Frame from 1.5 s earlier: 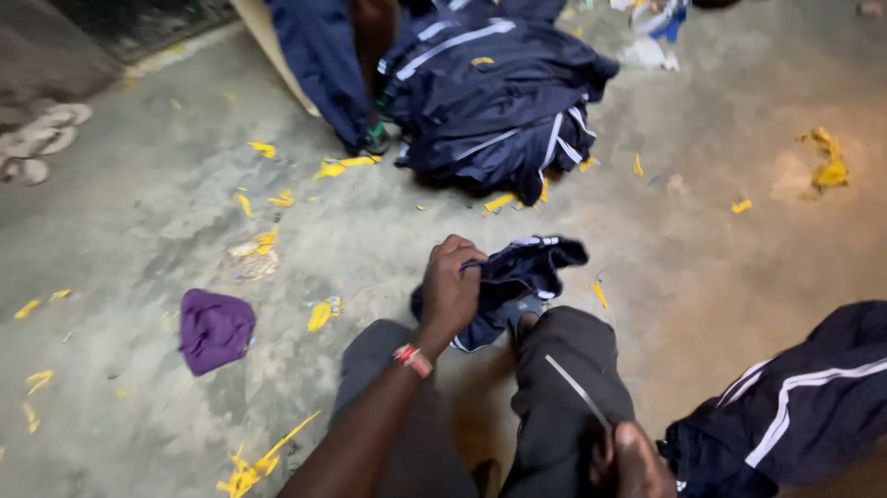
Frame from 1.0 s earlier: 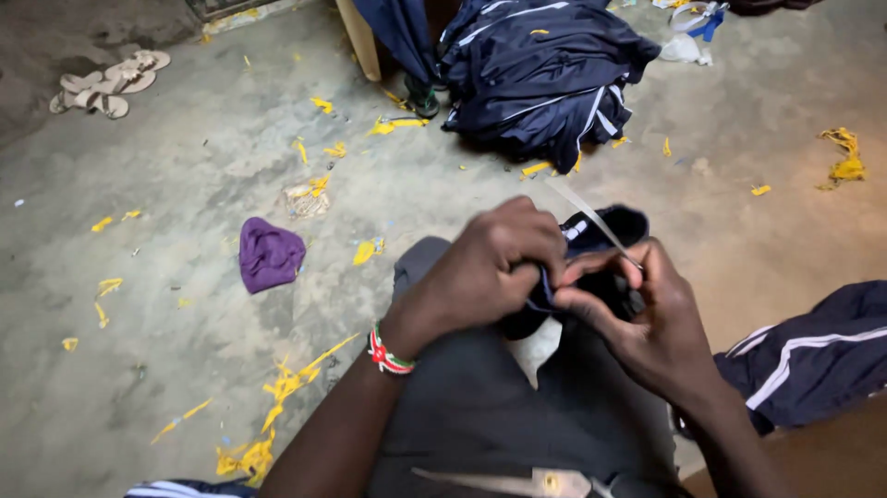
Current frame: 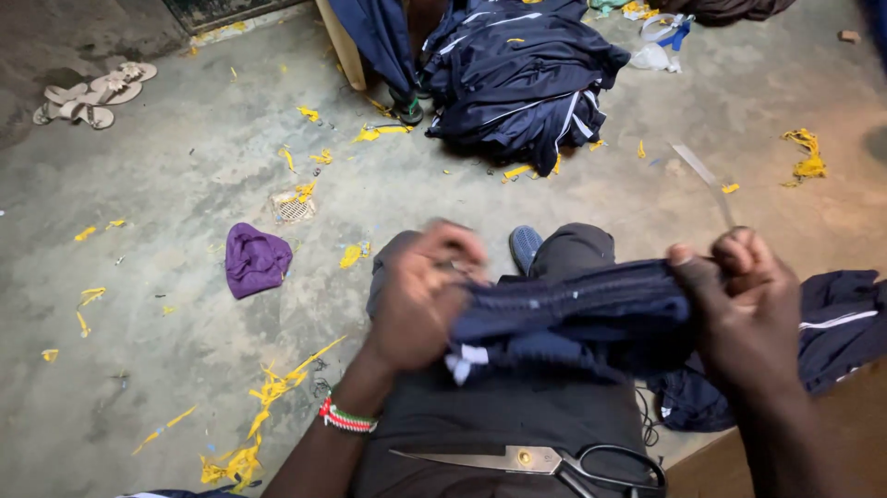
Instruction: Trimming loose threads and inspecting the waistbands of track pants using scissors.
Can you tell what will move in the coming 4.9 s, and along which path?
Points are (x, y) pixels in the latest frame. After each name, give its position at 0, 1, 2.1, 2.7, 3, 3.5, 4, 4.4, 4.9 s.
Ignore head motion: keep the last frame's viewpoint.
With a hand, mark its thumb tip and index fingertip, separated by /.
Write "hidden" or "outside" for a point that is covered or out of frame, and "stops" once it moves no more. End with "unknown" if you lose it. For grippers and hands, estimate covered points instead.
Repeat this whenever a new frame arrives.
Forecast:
navy shorts with white stripes: (571, 325) (571, 338) (571, 344) (562, 324) (570, 328) (572, 337) (571, 340) (572, 340) (561, 338)
thin metal threading needle: (707, 183) (592, 309) (646, 312) hidden hidden hidden hidden hidden hidden
left hand: (469, 288)/(481, 259) (557, 348)/(589, 305) (555, 317)/(553, 301) (509, 302)/(526, 285) (550, 290)/(556, 281) (551, 303)/(552, 298) (553, 315)/(555, 316) (551, 321)/(553, 318) (577, 314)/(561, 328)
right hand: (677, 253)/(739, 278) (615, 300)/(635, 317) (597, 309)/(595, 310) (598, 280)/(613, 289) (617, 295)/(622, 295) (588, 287)/(601, 287) (594, 291)/(614, 299) (594, 313)/(614, 308) (568, 317)/(560, 298)

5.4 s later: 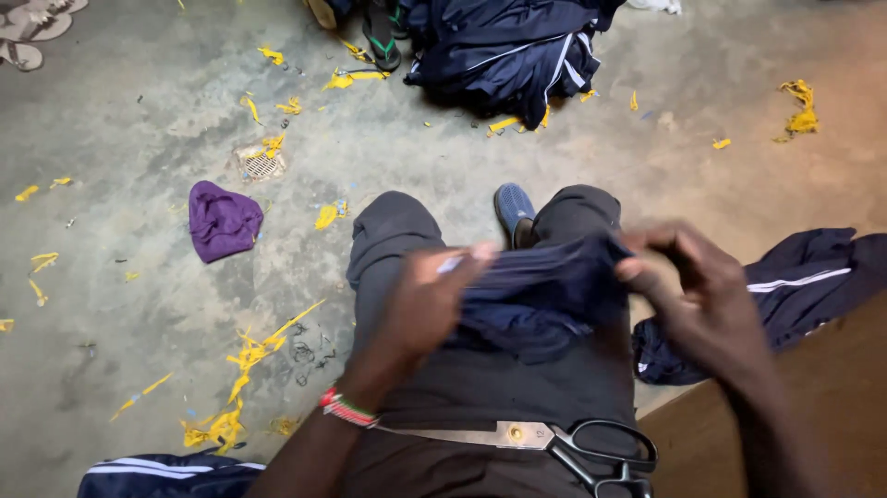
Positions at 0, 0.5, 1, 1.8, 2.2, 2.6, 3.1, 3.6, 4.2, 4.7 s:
navy shorts with white stripes: (538, 297) (557, 292) (557, 294) (557, 309) (558, 318) (507, 297) (563, 284) (634, 271) (572, 282) (564, 303)
left hand: (489, 251)/(466, 288) (565, 261)/(561, 249) (529, 272)/(540, 267) (525, 294)/(542, 288) (572, 283)/(550, 306) (448, 232)/(446, 255) (569, 298)/(506, 333) (586, 239)/(603, 255) (487, 277)/(529, 243) (556, 268)/(555, 263)
right hand: (624, 266)/(621, 247) (521, 270)/(530, 227) (592, 250)/(604, 256) (592, 260)/(603, 266) (600, 252)/(557, 282) (801, 227)/(769, 257) (615, 231)/(604, 215) (647, 334)/(687, 169) (589, 249)/(585, 233) (536, 287)/(538, 242)

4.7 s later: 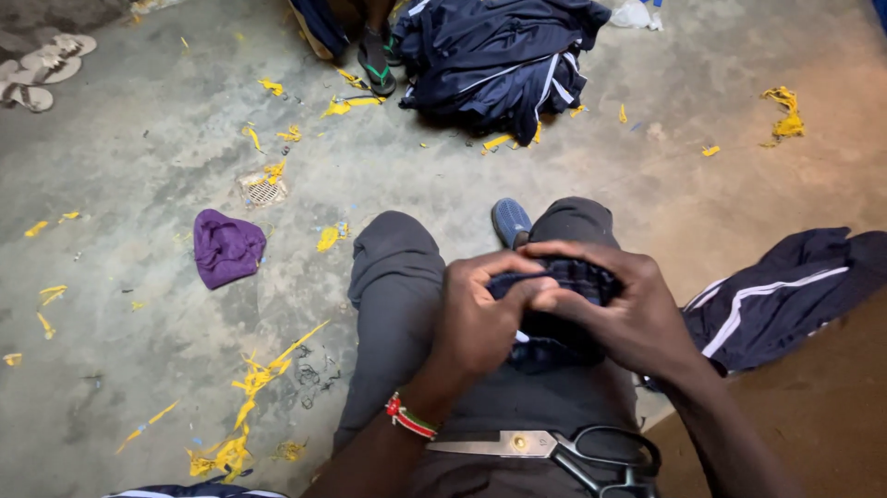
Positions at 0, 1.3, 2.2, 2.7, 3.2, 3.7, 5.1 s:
navy shorts with white stripes: (557, 311) (522, 307) (551, 319) (546, 250) (539, 308) (531, 306) (547, 311)
left hand: (548, 277)/(547, 273) (514, 347)/(499, 354) (550, 322)/(560, 335) (606, 320)/(610, 315) (490, 307)/(534, 273) (507, 279)/(508, 282) (526, 297)/(494, 333)
right hand: (529, 297)/(529, 253) (537, 301)/(569, 319) (607, 276)/(605, 273) (599, 340)/(598, 256) (540, 285)/(532, 275) (518, 291)/(514, 237) (622, 266)/(613, 289)

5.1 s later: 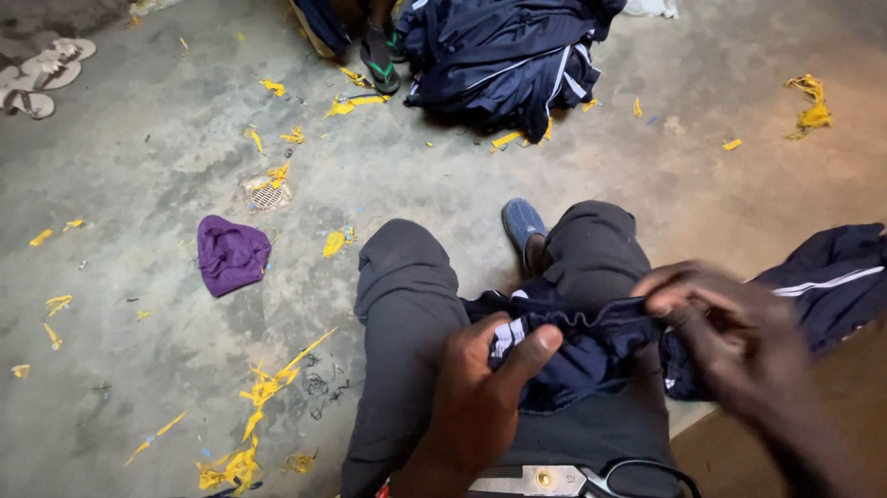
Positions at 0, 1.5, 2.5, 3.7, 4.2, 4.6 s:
navy shorts with white stripes: (575, 346) (575, 362) (563, 367) (556, 361) (563, 355) (583, 331)
left hand: (552, 331)/(516, 371) (523, 339)/(546, 314) (543, 338)/(541, 338) (516, 319)/(483, 382) (530, 325)/(511, 400) (504, 397)/(480, 472)
right hand: (661, 295)/(650, 319) (572, 318)/(602, 323) (563, 312)/(583, 309) (586, 319)/(595, 313) (568, 327)/(545, 292) (700, 237)/(704, 207)

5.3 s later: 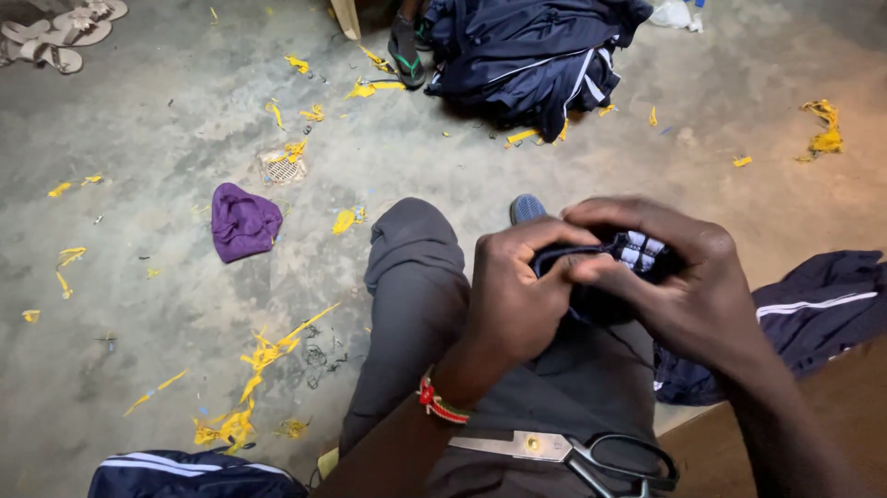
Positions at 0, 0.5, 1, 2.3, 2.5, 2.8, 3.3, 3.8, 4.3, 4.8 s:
navy shorts with white stripes: (607, 277) (589, 281) (599, 260) (571, 288) (572, 295) (593, 281) (576, 295) (551, 334) (491, 258) (576, 315)
thin metal threading needle: hidden hidden hidden hidden hidden (675, 242) (712, 223) (718, 224) (647, 259) (634, 230)
left hand: (589, 253)/(597, 246) (562, 274)/(562, 248) (554, 279)/(555, 234) (550, 216)/(582, 254) (582, 218)/(607, 264) (614, 261)/(579, 232) (524, 337)/(549, 311) (508, 360)/(527, 375) (510, 297)/(526, 278) (524, 278)/(544, 235)
right hand: (579, 268)/(574, 218) (627, 238)/(623, 233) (582, 245)/(592, 217) (608, 240)/(591, 223) (615, 242)/(586, 222) (670, 229)/(622, 215) (761, 179)/(782, 186) (748, 184)/(766, 204) (670, 249)/(647, 287) (634, 303)/(683, 284)

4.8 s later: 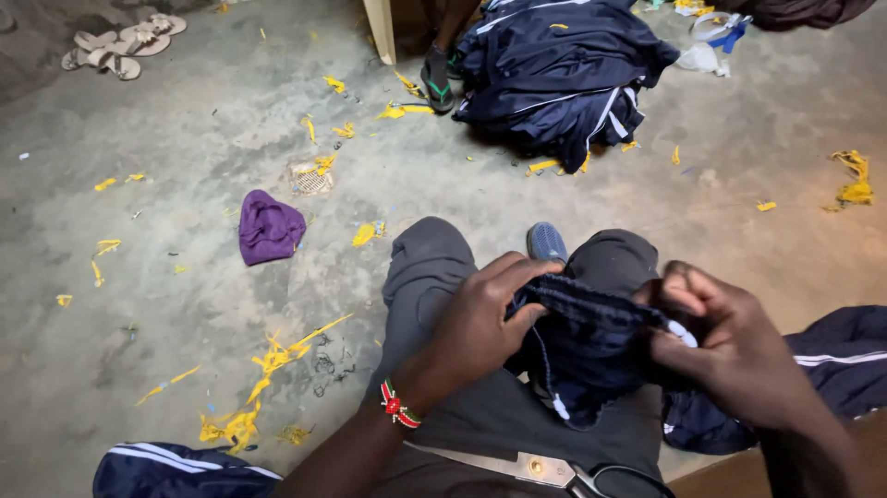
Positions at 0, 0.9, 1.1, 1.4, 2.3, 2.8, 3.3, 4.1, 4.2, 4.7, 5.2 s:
navy shorts with white stripes: (589, 346) (497, 327) (448, 287) (470, 323) (460, 283) (468, 329) (554, 293) (493, 291) (493, 291) (518, 273) (513, 277)
thin metal threading needle: (650, 267) (616, 186) (534, 217) (548, 229) (578, 256) (756, 332) (696, 353) (568, 398) (573, 396) (589, 394) hidden
black-handled tailor's scissors: (542, 469) (542, 469) (542, 469) (542, 469) (542, 469) (542, 469) (542, 469) (514, 442) (515, 437) (531, 424) (632, 446)
left hand: (541, 305)/(562, 266) (470, 290)/(436, 272) (368, 275)/(339, 276) (317, 312)/(296, 306) (349, 249)/(303, 244) (254, 287)/(223, 289) (428, 250)/(433, 297) (457, 310)/(478, 332) (475, 301)/(495, 321) (584, 245)/(591, 245) (498, 267)/(476, 296)
right hand: (648, 339)/(697, 324) (541, 273)/(600, 254) (519, 270)/(536, 261) (586, 333)/(621, 308) (566, 312)/(575, 294) (738, 294)/(766, 331) (749, 176)/(758, 207) (599, 458)/(587, 418) (602, 454)/(595, 420) (589, 382)/(590, 411) (688, 410)/(695, 418)

